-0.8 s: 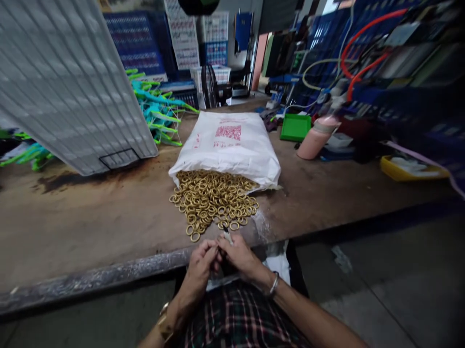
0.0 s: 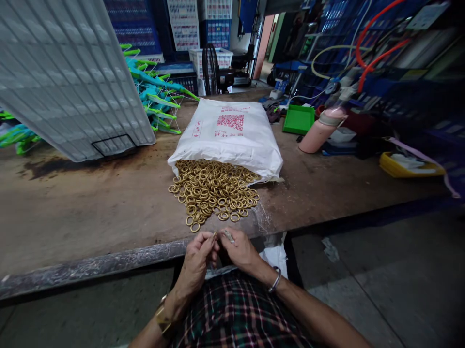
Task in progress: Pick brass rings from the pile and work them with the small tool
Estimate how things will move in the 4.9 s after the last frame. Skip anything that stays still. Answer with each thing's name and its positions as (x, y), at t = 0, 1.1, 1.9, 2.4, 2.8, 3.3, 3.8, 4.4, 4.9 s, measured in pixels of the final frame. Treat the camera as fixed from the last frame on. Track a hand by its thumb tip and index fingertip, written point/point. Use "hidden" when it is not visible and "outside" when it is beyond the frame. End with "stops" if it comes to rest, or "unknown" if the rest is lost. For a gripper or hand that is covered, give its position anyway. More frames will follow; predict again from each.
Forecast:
small knife with white-wrapped handle: (228, 236) (223, 232) (220, 212) (232, 212) (222, 222) (226, 219) (224, 222) (217, 235) (216, 241)
brass ring: (215, 236) (216, 245) (206, 250) hidden hidden hidden hidden hidden hidden
brass ring: hidden hidden hidden (215, 218) (211, 225) (214, 226) (213, 231) (210, 234) (207, 242)
left hand: (214, 236)/(216, 244) (218, 249)/(216, 260) (206, 235)/(210, 246) (212, 224)/(212, 222) (213, 228)/(212, 235) (211, 228)/(215, 236) (214, 231)/(215, 241) (212, 231)/(212, 240) (211, 238)/(209, 250)
right hand: (222, 235)/(221, 245) (233, 235)/(226, 234) (227, 216)/(222, 212) (218, 214)/(218, 220) (214, 222)/(211, 220) (215, 221)/(214, 229) (214, 223)/(212, 230) (225, 239)/(217, 238) (224, 244)/(217, 237)

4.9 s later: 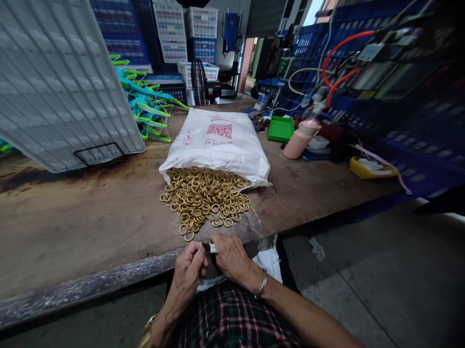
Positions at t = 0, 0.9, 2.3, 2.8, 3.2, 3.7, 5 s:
small knife with white-wrapped handle: (211, 248) (218, 224) (221, 227) (221, 228) (221, 227) (213, 241) (217, 226)
brass ring: (203, 249) (199, 260) hidden hidden hidden hidden hidden
brass ring: hidden (212, 224) (210, 237) (210, 236) (211, 237) (206, 240) hidden
left hand: (207, 245)/(205, 258) (201, 240)/(201, 252) (210, 234)/(208, 239) (210, 236)/(212, 244) (208, 237)/(209, 246) (206, 235)/(207, 241) (202, 240)/(202, 249)
right hand: (219, 251)/(212, 244) (228, 228)/(218, 222) (213, 230)/(214, 238) (212, 231)/(213, 236) (214, 227)/(212, 234) (220, 248)/(213, 247) (215, 229)/(212, 229)

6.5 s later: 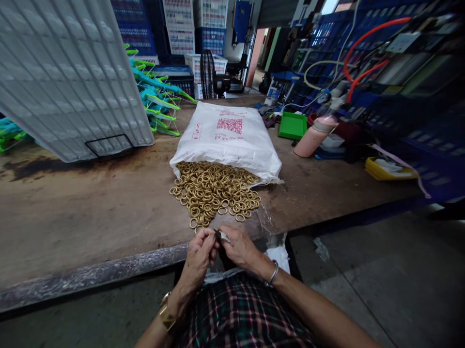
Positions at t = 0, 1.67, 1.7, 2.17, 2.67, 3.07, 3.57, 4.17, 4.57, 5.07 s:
small knife with white-wrapped handle: (222, 236) (220, 215) (220, 214) (219, 213) (221, 218) (236, 222) (235, 229) (235, 226) (237, 223) (227, 235)
right hand: (224, 238)/(220, 243) (225, 220)/(223, 207) (225, 220)/(223, 207) (225, 221)/(223, 211) (227, 223)/(223, 219) (223, 226)/(225, 230) (228, 227)/(225, 229) (225, 228)/(227, 233) (229, 224)/(227, 231) (234, 240)/(227, 238)

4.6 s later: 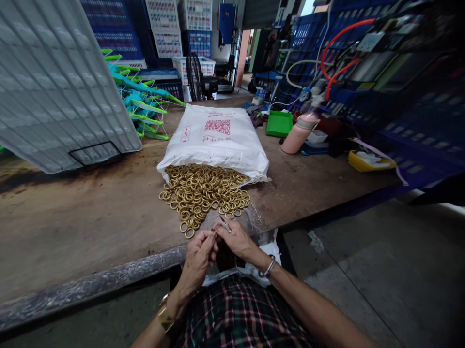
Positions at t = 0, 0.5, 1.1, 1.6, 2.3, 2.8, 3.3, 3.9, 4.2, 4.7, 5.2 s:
small knife with white-wrapped handle: (225, 224) (218, 236) (226, 215) (212, 204) (219, 206) (222, 217) (222, 221) (216, 230) (217, 233) (231, 218) (229, 218)
brass ring: hidden hidden hidden hidden (213, 210) (211, 222) (213, 228) (210, 226) (210, 230) hidden hidden
left hand: (214, 233)/(216, 242) (214, 231)/(214, 239) (214, 239)/(217, 248) (204, 232)/(209, 233) (208, 224)/(207, 224) (211, 222)/(211, 227) (214, 226)/(215, 234) (211, 224)/(211, 232) (212, 227)/(212, 237) stops
right hand: (217, 225)/(217, 232) (225, 240)/(218, 240) (232, 218)/(226, 216) (216, 205)/(216, 203) (218, 209)/(217, 210) (215, 221)/(216, 223) (215, 221)/(219, 228) (223, 232)/(217, 232) (224, 234)/(219, 231) (234, 222)/(231, 217) (232, 222)/(230, 216)

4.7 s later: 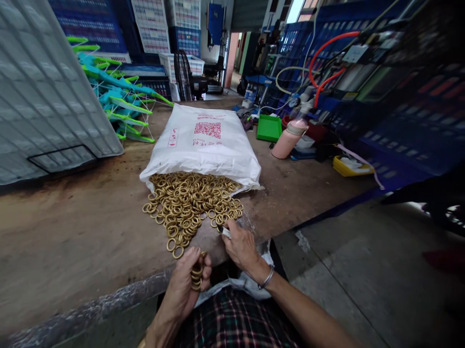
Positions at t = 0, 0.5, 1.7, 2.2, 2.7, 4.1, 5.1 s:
small knife with white-wrapped handle: (224, 231) (222, 231) (215, 234) (210, 248) (211, 250) (229, 236) (220, 236)
left hand: (202, 247)/(202, 258) (202, 249)/(201, 257) (205, 247)/(207, 255) (202, 244)/(203, 252) (205, 247)/(203, 258) (208, 242)/(207, 238) (208, 246)/(210, 258)
right hand: (227, 235)/(224, 229) (225, 235)/(223, 229) (208, 236)/(207, 243) (216, 252)/(209, 252) (216, 255)/(208, 252) (220, 238)/(222, 246) (210, 238)/(210, 246)

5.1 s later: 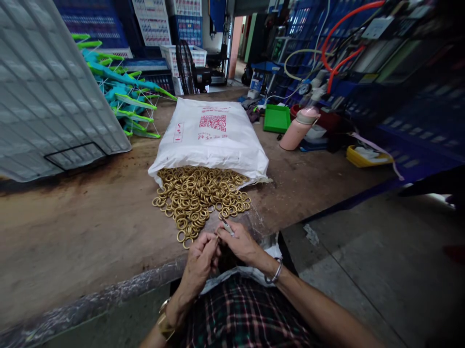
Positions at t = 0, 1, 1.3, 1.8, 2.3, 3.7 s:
small knife with white-wrapped handle: (228, 228) (222, 241) (219, 230) (187, 255) (201, 245) (233, 226)
brass ring: (217, 237) (216, 242) (233, 263) hidden hidden hidden
brass ring: (188, 243) (188, 243) (188, 243) (186, 244) (196, 237) (224, 238)
left hand: (217, 238)/(219, 249) (217, 244)/(217, 255) (232, 267)/(230, 280) (212, 269)/(211, 271) (216, 266)/(218, 259) (224, 238)/(221, 243)
right hand: (218, 230)/(219, 237) (228, 246)/(222, 244) (223, 235)/(217, 234) (196, 254)/(187, 249) (209, 246)/(201, 241) (223, 232)/(228, 241)

